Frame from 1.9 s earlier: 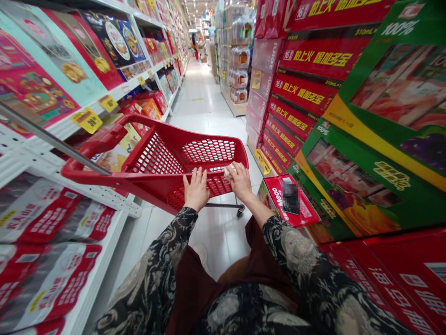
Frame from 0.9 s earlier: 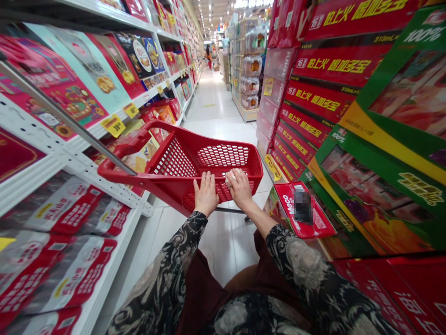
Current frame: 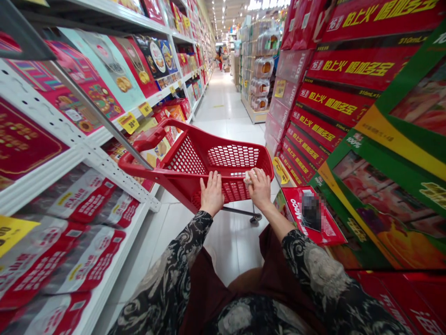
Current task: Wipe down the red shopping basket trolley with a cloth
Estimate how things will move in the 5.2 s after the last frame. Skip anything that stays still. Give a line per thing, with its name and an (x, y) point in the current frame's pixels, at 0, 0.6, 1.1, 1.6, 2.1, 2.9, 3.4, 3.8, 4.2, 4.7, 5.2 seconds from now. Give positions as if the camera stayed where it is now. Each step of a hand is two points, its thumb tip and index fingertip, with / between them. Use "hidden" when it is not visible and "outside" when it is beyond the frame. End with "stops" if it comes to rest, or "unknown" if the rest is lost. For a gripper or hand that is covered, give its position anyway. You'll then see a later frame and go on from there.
red shopping basket trolley: (210, 169) (207, 170) (206, 170) (208, 171) (209, 171) (206, 169) (206, 168) (206, 169) (205, 172) (200, 177) (197, 187)
white floral cloth: (247, 179) (247, 181) (224, 180) (196, 174) (165, 168) (213, 175) (211, 174) (217, 178) (245, 185) (246, 197) (245, 203)
left hand: (221, 193)/(220, 175) (249, 186)/(251, 175) (227, 186)/(232, 177) (198, 182)/(205, 172) (167, 176)/(169, 164) (214, 183)/(220, 173) (210, 182)/(216, 173) (211, 183)/(218, 172) (239, 188)/(246, 180) (238, 199)/(247, 189) (241, 205)/(233, 187)
right hand: (250, 183)/(247, 172) (254, 186)/(255, 170) (247, 189)/(248, 175) (248, 189)/(248, 175) (250, 188)/(248, 176) (250, 190)/(248, 175) (251, 192)/(249, 175) (252, 191)/(248, 176) (251, 190)/(247, 175) (252, 189)/(248, 182) (253, 197)/(249, 194)

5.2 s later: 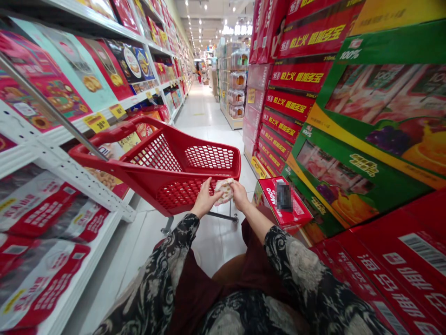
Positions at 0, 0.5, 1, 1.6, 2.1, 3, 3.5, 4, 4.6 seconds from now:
white floral cloth: (224, 190) (224, 202) (216, 217) (218, 221) (208, 227) (183, 239) (204, 230) (198, 234) (209, 224)
left hand: (220, 192)/(212, 177) (215, 190)/(217, 191) (211, 208)/(207, 209) (193, 203)/(200, 204) (201, 226)/(193, 214) (183, 224)/(173, 199) (179, 225)/(170, 198) (180, 227)/(176, 209) (186, 239)/(185, 223)
right hand: (230, 183)/(227, 181) (230, 195)/(228, 194) (236, 198)/(230, 197) (240, 190)/(232, 191) (235, 213)/(236, 203) (221, 217)/(221, 214) (235, 203)/(222, 208) (224, 224)/(225, 201) (237, 204)/(234, 201)

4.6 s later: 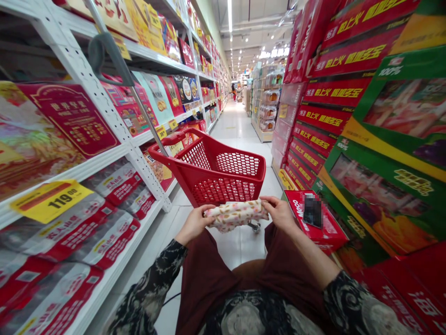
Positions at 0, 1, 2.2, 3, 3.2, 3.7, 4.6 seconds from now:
white floral cloth: (236, 214) (243, 221) (235, 217) (236, 206) (244, 209) (233, 206) (244, 194)
left hand: (217, 221)/(217, 209) (222, 219)/(219, 209) (236, 222)/(237, 218) (235, 201)/(233, 202) (234, 204)/(232, 205) (239, 202)/(237, 204) (242, 188)/(245, 188)
right hand: (262, 201)/(259, 199) (257, 216)/(257, 209) (234, 224)/(233, 203) (238, 220)/(237, 200) (247, 209)/(247, 195) (231, 233)/(226, 208) (245, 201)/(240, 186)

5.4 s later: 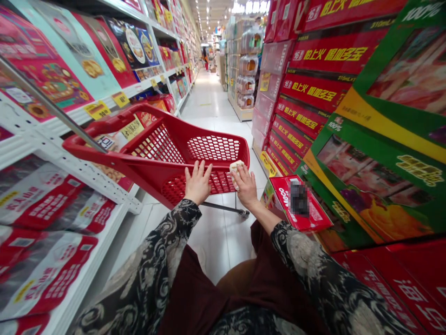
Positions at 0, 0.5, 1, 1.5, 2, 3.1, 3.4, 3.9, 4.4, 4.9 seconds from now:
red shopping basket trolley: (176, 160) (181, 157) (182, 157) (183, 159) (182, 156) (183, 156) (186, 157) stops
white floral cloth: (236, 169) (239, 178) (254, 170) (234, 181) (231, 165) (229, 165) (229, 177) (219, 165) (213, 176) (212, 178)
left hand: (209, 183)/(211, 165) (212, 180)/(215, 162) (214, 179)/(217, 162) (215, 176)/(219, 160) (216, 171)/(219, 158) (203, 175)/(202, 157) (204, 173)/(203, 157) (205, 174)/(201, 156) (196, 179)/(197, 160) (197, 179)/(197, 159)
right hand: (237, 182)/(231, 172) (241, 190)/(234, 180) (253, 182)/(252, 168) (236, 192)/(229, 184) (234, 176)/(227, 166) (227, 179)/(222, 169) (228, 189)/(223, 182) (222, 176)/(214, 168) (217, 186)/(209, 178) (215, 190)/(206, 184)

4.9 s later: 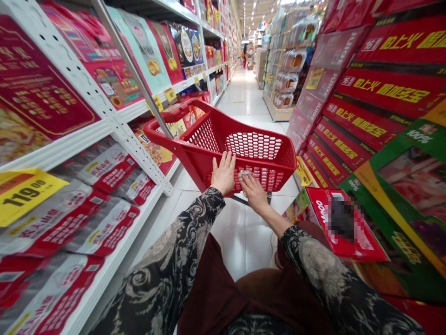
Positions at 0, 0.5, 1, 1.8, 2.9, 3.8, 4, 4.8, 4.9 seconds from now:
white floral cloth: (245, 176) (232, 162) (235, 181) (237, 175) (212, 152) (202, 152) (203, 159) (195, 166) (189, 163)
left hand: (232, 175)/(235, 156) (215, 172)/(216, 154) (219, 174)/(220, 154) (228, 168)/(229, 152) (198, 175)/(198, 154) (193, 176)/(186, 156) (190, 177)/(185, 155) (178, 177)/(176, 159) (174, 177)/(173, 159)
right hand: (246, 189)/(239, 181) (234, 174)/(226, 165) (237, 190)/(230, 183) (239, 185)/(232, 176) (216, 166)/(207, 156) (204, 165)/(195, 157) (207, 173)/(197, 166) (198, 180)/(189, 175) (193, 175)/(184, 170)

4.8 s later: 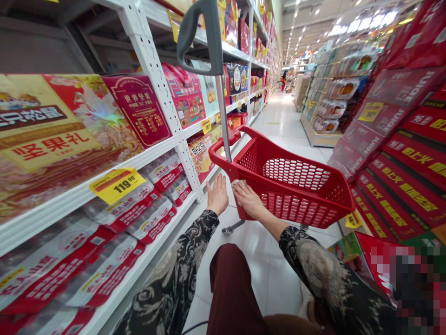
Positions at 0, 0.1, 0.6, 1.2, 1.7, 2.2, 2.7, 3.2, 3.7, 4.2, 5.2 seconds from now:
red shopping basket trolley: (276, 181) (276, 181) (277, 181) (277, 180) (277, 181) (277, 179) (272, 178) (272, 177) (272, 176) stops
white floral cloth: (238, 185) (234, 183) (232, 182) (235, 164) (256, 172) (280, 180) (297, 187) (336, 197) (338, 200) (339, 200) (344, 202)
left hand: (223, 193)/(224, 177) (220, 192)/(221, 176) (220, 193)/(221, 175) (223, 186)/(225, 167) (240, 183)/(245, 169) (263, 192)/(265, 177) (262, 196)/(266, 179) unknown
right hand: (239, 198)/(231, 192) (237, 194)/(229, 187) (233, 195)/(226, 190) (236, 175)/(230, 167) (257, 185)/(250, 174) (278, 196)/(274, 183) (294, 203)/(291, 188) (325, 213)/(328, 197) (333, 214)/(328, 200) (332, 216)/(329, 199) (338, 215)/(335, 200)

